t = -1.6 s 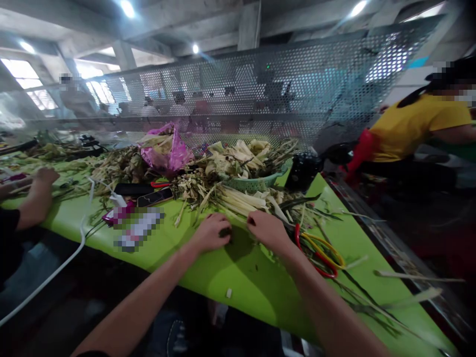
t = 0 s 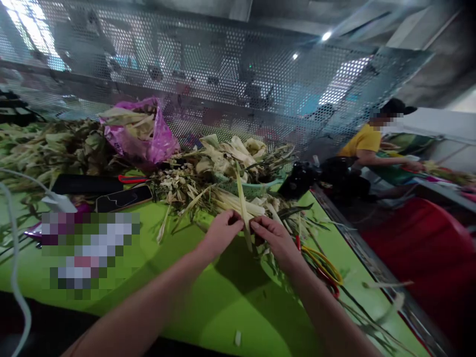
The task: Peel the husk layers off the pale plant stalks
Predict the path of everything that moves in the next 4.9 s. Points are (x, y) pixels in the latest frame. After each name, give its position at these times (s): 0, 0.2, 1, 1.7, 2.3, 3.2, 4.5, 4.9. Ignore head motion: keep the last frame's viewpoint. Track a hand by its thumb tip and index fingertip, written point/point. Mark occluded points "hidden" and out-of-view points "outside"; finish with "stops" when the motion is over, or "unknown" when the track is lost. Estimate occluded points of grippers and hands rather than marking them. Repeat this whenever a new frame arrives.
pale husk stalk: (243, 208) (260, 212) (253, 213) (250, 213) (251, 212) (251, 213) (226, 203) (243, 206)
left hand: (244, 222)/(244, 224) (244, 233)/(245, 234) (246, 233)/(244, 233) (248, 229)/(247, 229) (248, 225)/(248, 227) (248, 226)/(250, 228) (230, 213)/(229, 217) (245, 220)/(245, 224)
right hand: (252, 223)/(251, 229) (246, 228)/(250, 223) (250, 226)/(253, 222) (255, 222)/(254, 221) (253, 224)/(254, 226) (252, 226)/(251, 226) (356, 241)/(340, 244) (243, 216)/(248, 213)

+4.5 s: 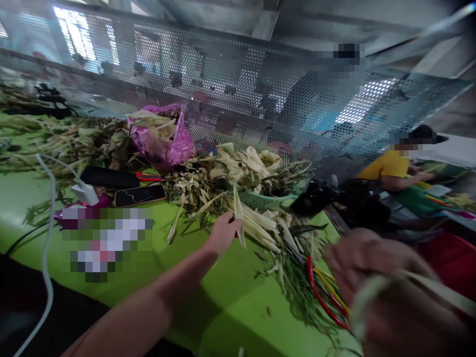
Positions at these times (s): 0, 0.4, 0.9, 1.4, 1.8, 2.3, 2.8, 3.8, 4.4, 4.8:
pale husk stalk: (238, 212) (257, 218) (259, 215) (227, 188) (233, 196) (242, 203) (243, 210) (250, 207) (260, 212) (266, 219)
broad pale husk: hidden hidden hidden hidden hidden (256, 231) (258, 233) (252, 214) (255, 209) (260, 215)
left hand: (241, 222)/(240, 227) (257, 232)/(256, 236) (255, 223)/(254, 234) (232, 199)/(232, 205) (244, 212)/(238, 213) (248, 225)/(244, 222) (239, 221)/(234, 231) (252, 232)/(254, 228) (254, 233)/(255, 230) (256, 235)/(258, 237)
right hand: (387, 270)/(366, 271) (256, 228)/(261, 225) (263, 228)/(268, 228) (269, 233)/(266, 234) (278, 226)/(277, 229) (266, 229)/(261, 233) (269, 237)/(265, 237) (257, 236)/(258, 237) (255, 238)/(261, 234) (263, 235)/(262, 238)

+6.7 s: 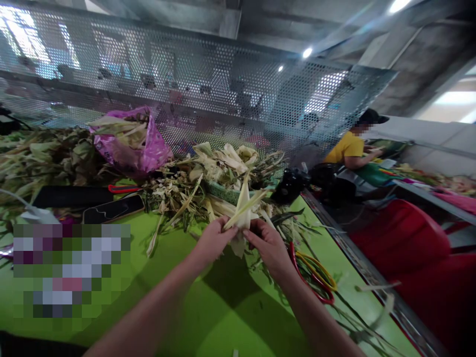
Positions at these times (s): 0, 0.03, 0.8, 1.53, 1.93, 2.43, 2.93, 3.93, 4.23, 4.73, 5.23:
pale husk stalk: (243, 211) (243, 212) (246, 214) (244, 212) (236, 207) (232, 215) (223, 203) (241, 210) (233, 204) (243, 210) (256, 218)
broad pale husk: (242, 211) (243, 211) (243, 211) (242, 210) (241, 210) (238, 215) (225, 206) (250, 209) (259, 215) (253, 211) (264, 215)
left hand: (240, 228)/(240, 228) (240, 229)/(240, 228) (240, 232)/(242, 228) (239, 229)/(240, 226) (236, 224)/(233, 223) (229, 219)/(221, 224) (228, 218)/(228, 218) (243, 227)/(241, 230) (234, 219)/(240, 225) (239, 222)/(242, 234) (243, 224)/(245, 247)
right hand: (243, 230)/(242, 228) (243, 230)/(242, 228) (241, 231)/(242, 232) (242, 231)/(242, 229) (242, 231)/(240, 230) (317, 235)/(311, 238) unknown

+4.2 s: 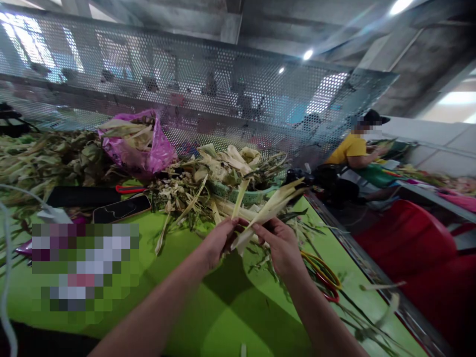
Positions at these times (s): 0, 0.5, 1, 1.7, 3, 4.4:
pale husk stalk: (239, 203) (249, 209) (262, 217) (257, 223) (265, 217) (224, 218)
broad pale husk: (264, 214) (258, 210) (270, 214) (266, 224) (272, 217) (224, 218)
left hand: (240, 218)/(246, 224) (245, 221)/(248, 233) (249, 223)/(251, 246) (233, 210)/(246, 220) (259, 238)/(260, 236) (232, 209)/(233, 220)
right hand: (252, 225)/(253, 221) (245, 230)/(246, 226) (255, 222)/(254, 222) (249, 231)/(249, 225) (252, 226)/(250, 221) (264, 217)/(261, 212)

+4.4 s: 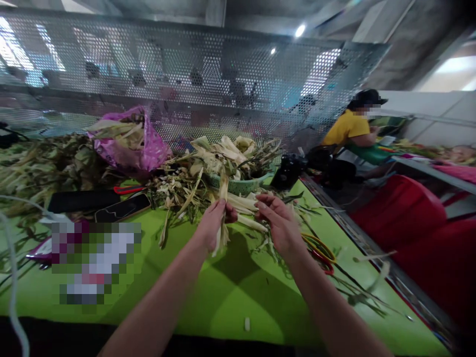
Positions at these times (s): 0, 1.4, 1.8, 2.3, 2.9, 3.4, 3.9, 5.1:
pale husk stalk: (222, 208) (207, 206) (214, 213) (228, 211) (255, 237) (230, 216) (234, 217) (218, 214)
broad pale husk: (222, 208) (207, 206) (214, 213) (228, 211) (255, 237) (230, 216) (234, 217) (218, 214)
left hand: (228, 199)/(230, 210) (206, 192)/(208, 201) (216, 197)/(218, 206) (234, 206)/(234, 216) (262, 229)/(262, 243) (234, 205)/(232, 214) (239, 207)/(239, 218) (224, 205)/(232, 211)
right hand: (259, 204)/(257, 200) (284, 264)/(282, 264) (292, 260)/(294, 262) (307, 249)/(306, 252) (270, 275)/(265, 270) (326, 276)/(316, 270) (257, 230)/(249, 216) (239, 216)/(238, 213)

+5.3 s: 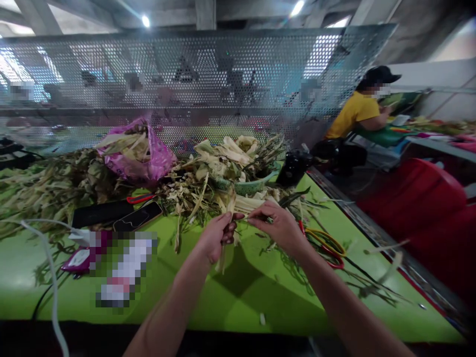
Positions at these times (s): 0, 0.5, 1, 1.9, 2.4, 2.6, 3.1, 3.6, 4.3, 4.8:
pale husk stalk: (227, 220) (239, 223) (241, 230) (239, 218) (245, 231) (257, 240) (235, 227) (258, 234) (253, 236) (244, 218)
broad pale husk: (227, 220) (239, 223) (241, 230) (239, 218) (245, 231) (257, 240) (235, 227) (258, 234) (253, 236) (244, 218)
left hand: (234, 213)/(241, 218) (242, 221)/(246, 232) (241, 232)/(242, 240) (239, 220)/(240, 227) (247, 233)/(248, 241) (257, 240)/(259, 247) (240, 220)/(238, 229) (254, 235)/(255, 243) (249, 238)/(251, 244) (240, 218)/(241, 225)
right hand: (250, 218)/(249, 218) (257, 212)/(255, 213) (263, 226)/(258, 228) (255, 230)/(250, 231) (256, 232)/(250, 233) (258, 221)/(258, 222) (250, 235)/(245, 237) (257, 222)/(257, 223) (251, 229)/(249, 232) (248, 223)/(244, 217)

